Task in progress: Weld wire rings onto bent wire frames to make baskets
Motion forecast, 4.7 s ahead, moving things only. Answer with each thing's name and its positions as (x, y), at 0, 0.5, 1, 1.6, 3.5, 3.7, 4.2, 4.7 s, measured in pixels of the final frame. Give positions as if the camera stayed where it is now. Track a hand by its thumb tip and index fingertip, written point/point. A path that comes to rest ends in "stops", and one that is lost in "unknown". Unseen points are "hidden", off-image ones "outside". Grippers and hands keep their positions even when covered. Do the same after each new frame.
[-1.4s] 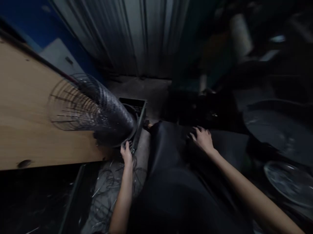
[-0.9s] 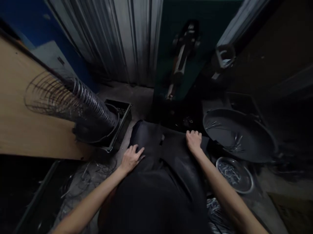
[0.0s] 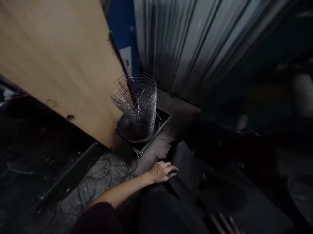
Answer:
round wire basket frame: hidden (135, 103) (187, 138) (250, 181) (263, 180) (257, 174) (255, 171) (277, 151)
curved wire piece: hidden hidden hidden hidden outside (299, 159) (253, 152) (260, 139)
left hand: (176, 174)/(178, 169) (139, 98)/(132, 101) unknown

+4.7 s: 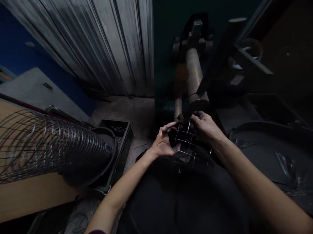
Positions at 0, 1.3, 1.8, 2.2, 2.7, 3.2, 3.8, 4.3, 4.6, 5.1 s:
round wire basket frame: (192, 147) hidden (184, 138) (184, 138) (184, 138) (184, 137) (179, 139) (178, 137) (178, 136) (200, 207)
curved wire piece: (189, 125) hidden (182, 126) (182, 126) (182, 126) (183, 124) hidden hidden hidden hidden
curved wire piece: hidden hidden hidden (306, 157) (279, 135) (199, 116) (183, 128) (181, 129) (188, 125) hidden

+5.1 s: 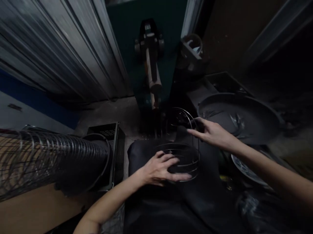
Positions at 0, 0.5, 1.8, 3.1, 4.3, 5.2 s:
round wire basket frame: (179, 162) (167, 159) (164, 155) (160, 121) stops
left hand: (171, 175)/(182, 165) (167, 139)/(168, 132) (165, 128)/(169, 127) (155, 124)/(147, 109) (150, 118)/(139, 103) (150, 118)/(138, 103)
right hand: (188, 128)/(191, 125) (166, 124)/(163, 123) (165, 148)/(165, 149) (155, 100)/(162, 101) (155, 95)/(162, 96) (156, 92)/(161, 92)

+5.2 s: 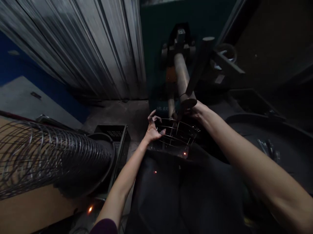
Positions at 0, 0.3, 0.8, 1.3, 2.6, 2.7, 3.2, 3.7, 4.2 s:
round wire basket frame: (178, 132) (181, 142) (196, 167) outside (200, 207) (199, 206) (197, 198) (187, 196) (189, 192)
left hand: (166, 130)/(156, 111) (167, 151)/(164, 129) (189, 158)/(188, 164) (179, 157)/(179, 160) (173, 123)/(174, 124) (173, 123)/(173, 124) (173, 123)/(171, 125) (165, 124)/(164, 125) (164, 124)/(164, 125)
right hand: (178, 102)/(184, 103) (192, 114)/(195, 118) (233, 155)/(221, 139) (215, 172)/(207, 160) (191, 127)/(185, 121) (191, 126)/(186, 121) (191, 125)/(186, 121) (186, 124)/(187, 124) (199, 131)/(198, 136)

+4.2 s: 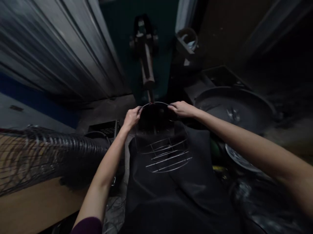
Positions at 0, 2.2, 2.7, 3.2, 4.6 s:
round wire basket frame: (168, 155) (143, 127) (139, 124) (138, 122) (135, 120)
short wire pin: hidden hidden (159, 111) (154, 108) (150, 104)
left hand: (142, 109)/(143, 110) (130, 123)/(135, 126) (126, 121)/(131, 125) (126, 119)/(131, 122) (123, 116)/(128, 119)

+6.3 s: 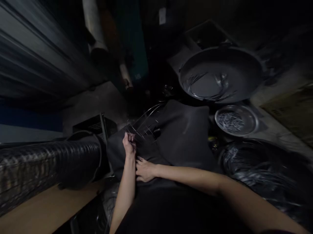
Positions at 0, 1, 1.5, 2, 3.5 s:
round wire basket frame: (143, 129) (134, 125) (125, 134) (117, 117) (109, 115)
short wire pin: hidden hidden hidden (198, 103) (124, 93)
left hand: (125, 132)/(127, 141) (117, 127)/(122, 132) (110, 135)/(118, 137) (105, 118)/(116, 123) (93, 113)/(107, 119)
right hand: (134, 182)/(133, 175) (230, 107)/(232, 117) unknown

